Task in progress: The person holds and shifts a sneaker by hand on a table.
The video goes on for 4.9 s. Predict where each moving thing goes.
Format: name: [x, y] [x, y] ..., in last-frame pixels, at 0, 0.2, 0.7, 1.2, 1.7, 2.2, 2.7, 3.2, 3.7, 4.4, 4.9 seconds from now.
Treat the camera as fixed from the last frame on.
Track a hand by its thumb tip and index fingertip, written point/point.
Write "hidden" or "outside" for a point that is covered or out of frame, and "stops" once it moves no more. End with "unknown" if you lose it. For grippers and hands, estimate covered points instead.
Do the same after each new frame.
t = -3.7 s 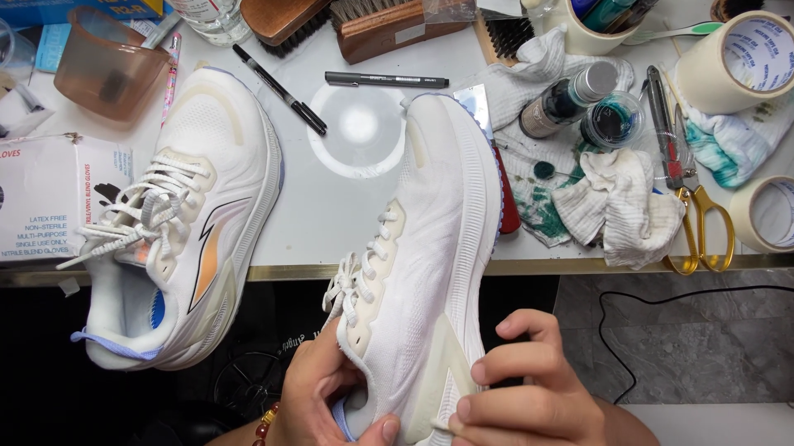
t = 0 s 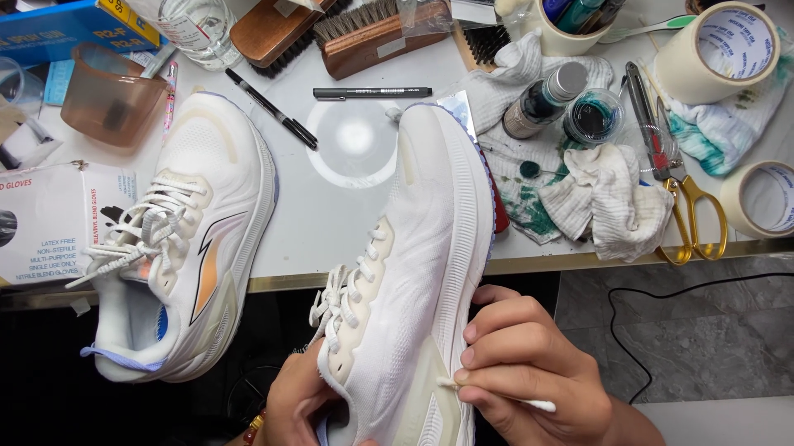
white sneaker: [412, 285] [401, 278] [404, 276] [401, 272] [399, 270] [396, 269] [394, 268] [385, 265] [389, 275] [396, 279] [402, 288]
cotton swab: [496, 394] [490, 408] [491, 413] [486, 395] [480, 395] [522, 411] [488, 400] [486, 418] [488, 427] [486, 369] [480, 371]
left hand: [370, 434]/[355, 322] [376, 427]/[361, 313] [378, 427]/[361, 315] [381, 431]/[369, 334] [380, 430]/[366, 330] [367, 430]/[348, 312] [366, 428]/[343, 311] [367, 414]/[353, 304] [368, 396]/[353, 288] [377, 413]/[365, 299] [357, 402]/[357, 291]
right hand: [463, 399]/[466, 382] [455, 409]/[457, 392] [454, 406]/[461, 395] [450, 396]/[460, 383] [444, 392]/[451, 381] [483, 404]/[481, 393] [452, 407]/[455, 389] [452, 410]/[455, 393] [451, 430]/[456, 408] [453, 365]/[459, 349] [445, 376]/[446, 358]

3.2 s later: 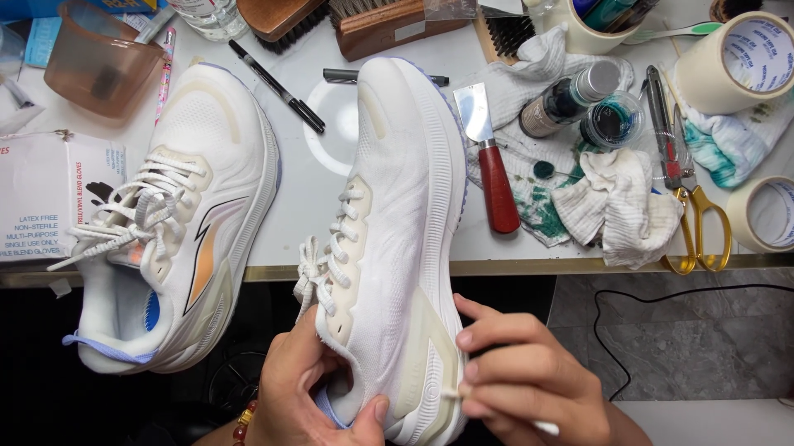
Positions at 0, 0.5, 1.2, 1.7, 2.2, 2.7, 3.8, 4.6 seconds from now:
white sneaker: [395, 253] [398, 263] [406, 267] [411, 277] [419, 276] [422, 275] [396, 252] [403, 255]
cotton swab: [500, 411] [501, 420] [500, 362] [495, 364] [499, 345] [507, 375] [520, 406] [524, 395]
left hand: [373, 404]/[360, 291] [374, 386]/[360, 274] [383, 403]/[372, 286] [363, 391]/[362, 278] [367, 398]/[366, 284] [372, 414]/[355, 306] [377, 366]/[365, 246] [384, 369]/[377, 252]
right hand: [466, 403]/[467, 385] [462, 423]/[468, 400] [465, 357]/[472, 341] [458, 367]/[460, 350] [463, 341]/[470, 328] [466, 366]/[474, 351] [474, 399]/[487, 383] [478, 394]/[492, 381]

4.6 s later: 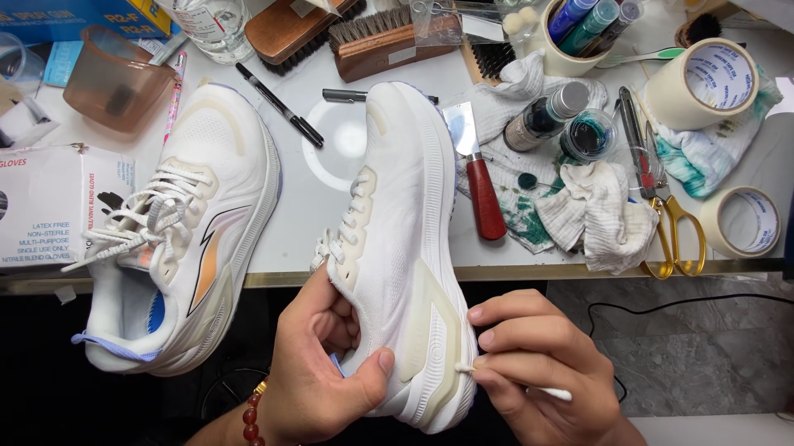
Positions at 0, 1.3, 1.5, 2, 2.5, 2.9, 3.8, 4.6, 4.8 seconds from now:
white sneaker: [399, 254] [400, 238] [398, 228] [396, 234] [402, 224] [403, 220] [384, 218] [375, 198] [359, 215]
cotton swab: [514, 382] [528, 405] [519, 415] [508, 429] [514, 425] [530, 356] [535, 309] [476, 262] [435, 270]
left hand: [381, 361]/[375, 253] [417, 344]/[400, 250] [419, 345]/[398, 254] [415, 352]/[390, 241] [409, 357]/[377, 248] [400, 373]/[368, 262] [367, 342]/[328, 242] [320, 289]/[321, 186] [308, 313]/[323, 204]
right hand: [470, 382]/[484, 370] [488, 400]/[495, 380] [486, 403]/[490, 384] [473, 422]/[480, 399] [476, 417]/[487, 398] [490, 349]/[498, 333] [510, 315]/[500, 303] [441, 253]/[445, 243] [409, 265]/[412, 252]

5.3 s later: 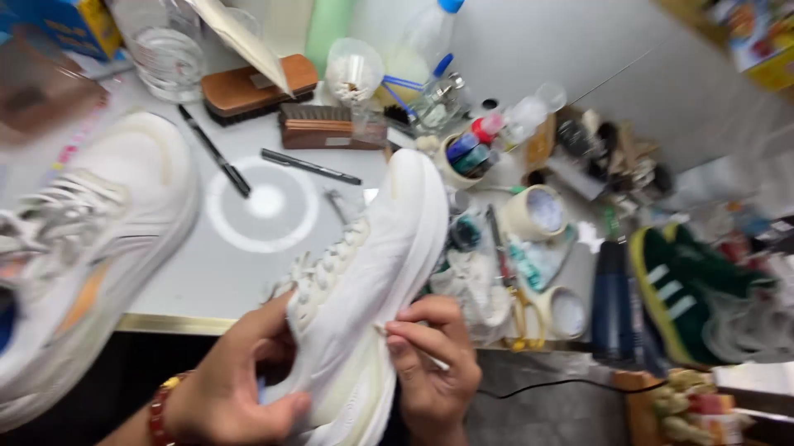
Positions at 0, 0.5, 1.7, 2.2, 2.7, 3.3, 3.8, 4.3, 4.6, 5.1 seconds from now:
white sneaker: [362, 300] [355, 285] [380, 262] [372, 252] [372, 252] [390, 255] [414, 269] [399, 264] [388, 261] [384, 265]
cotton swab: [412, 347] [428, 390] [447, 427] [455, 413] [442, 432] [447, 436] [520, 418] [495, 399] [485, 408] [479, 417]
left hand: [295, 395]/[328, 285] [300, 392]/[324, 280] [371, 337]/[374, 267] [388, 334]/[361, 298] [391, 332]/[367, 301] [401, 304]/[386, 275] [407, 255]/[409, 226] [400, 286]/[397, 239] [391, 300]/[389, 237] [381, 299]/[376, 237]
right hand: [385, 339]/[391, 327] [399, 378]/[405, 366] [419, 417]/[422, 398] [429, 406]/[430, 386] [421, 421]/[422, 401] [423, 427]/[425, 409] [509, 413]/[497, 388] [459, 378]/[467, 361] [453, 386]/[460, 374] [452, 388]/[460, 382]

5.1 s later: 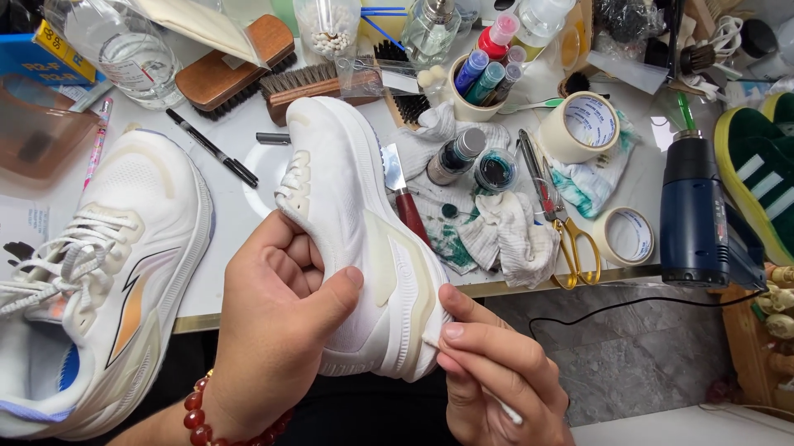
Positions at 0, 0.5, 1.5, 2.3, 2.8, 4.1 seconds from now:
white sneaker: [357, 235] [349, 231] [360, 248] [374, 276] [362, 273] [350, 261]
cotton swab: [473, 378] [476, 389] [470, 408] [477, 421] [466, 424] [467, 404]
left hand: [356, 271]/[346, 208] [361, 288]/[344, 211] [364, 300]/[353, 234] [354, 303]/[362, 239] [352, 300]/[351, 234] [362, 305]/[354, 241]
right hand: [441, 352]/[449, 345] [435, 364]/[444, 354] [423, 381]/[437, 368] [422, 409]/[438, 388] [413, 407]/[432, 394] [427, 384]/[432, 374]

